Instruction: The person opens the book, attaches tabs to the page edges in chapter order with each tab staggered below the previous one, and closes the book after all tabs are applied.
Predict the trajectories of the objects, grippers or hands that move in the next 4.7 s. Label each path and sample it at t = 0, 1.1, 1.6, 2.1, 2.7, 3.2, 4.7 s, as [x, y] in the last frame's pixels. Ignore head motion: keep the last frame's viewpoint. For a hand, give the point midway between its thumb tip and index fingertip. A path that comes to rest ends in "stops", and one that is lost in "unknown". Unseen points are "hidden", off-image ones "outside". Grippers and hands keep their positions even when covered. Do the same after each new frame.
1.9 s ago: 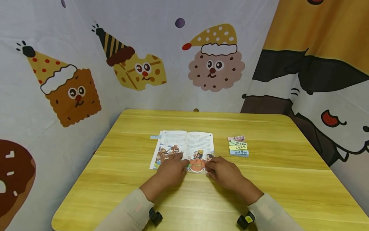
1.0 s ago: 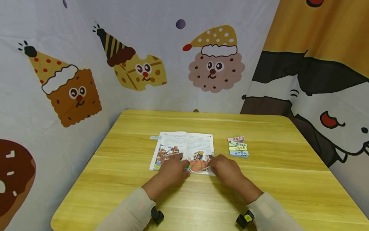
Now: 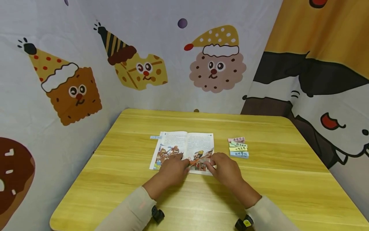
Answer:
left hand: [190, 167] [184, 160] [181, 151] [177, 148] [185, 166] [191, 169] [191, 167]
right hand: [210, 166] [207, 174] [207, 174] [206, 174] [206, 174] [207, 173] [209, 167]

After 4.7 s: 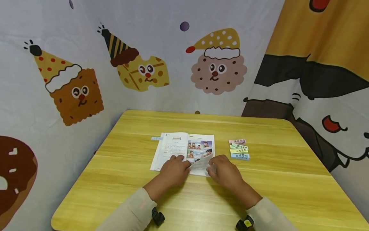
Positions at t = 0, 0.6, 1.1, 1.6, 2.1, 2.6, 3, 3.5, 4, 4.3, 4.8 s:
left hand: [191, 168] [190, 163] [187, 155] [179, 150] [180, 153] [186, 166] [186, 169] [190, 169] [190, 169] unknown

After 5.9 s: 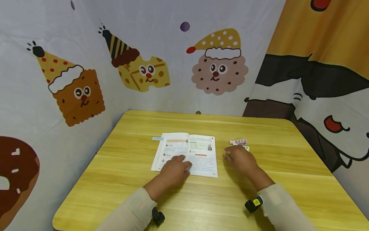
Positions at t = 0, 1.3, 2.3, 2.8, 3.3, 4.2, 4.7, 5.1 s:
right hand: [226, 154] [238, 150] [240, 151] [240, 151] [240, 151] [241, 151] [239, 148] [238, 148]

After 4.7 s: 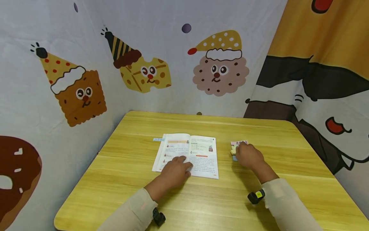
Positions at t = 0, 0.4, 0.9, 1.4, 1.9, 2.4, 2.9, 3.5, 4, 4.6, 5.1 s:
yellow sticky tab with handwriting: [234, 149] [233, 148] [233, 146] [228, 145] [224, 145] [222, 146] [221, 146] stops
right hand: [240, 149] [239, 149] [235, 146] [229, 144] [223, 145] [220, 146] [218, 147] stops

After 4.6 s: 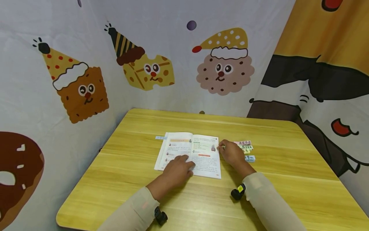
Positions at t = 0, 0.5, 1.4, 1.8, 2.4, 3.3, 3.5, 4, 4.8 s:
right hand: [220, 147] [219, 148] [219, 148] [219, 148] [217, 149] [220, 162] [223, 166] [227, 179] [216, 175]

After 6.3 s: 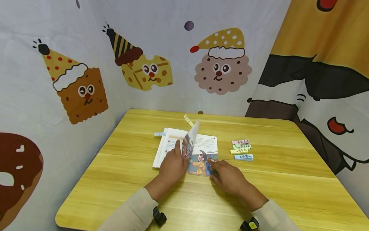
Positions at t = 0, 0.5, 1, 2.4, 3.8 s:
left hand: [184, 150] [183, 153] [190, 167] [195, 171] [191, 165]

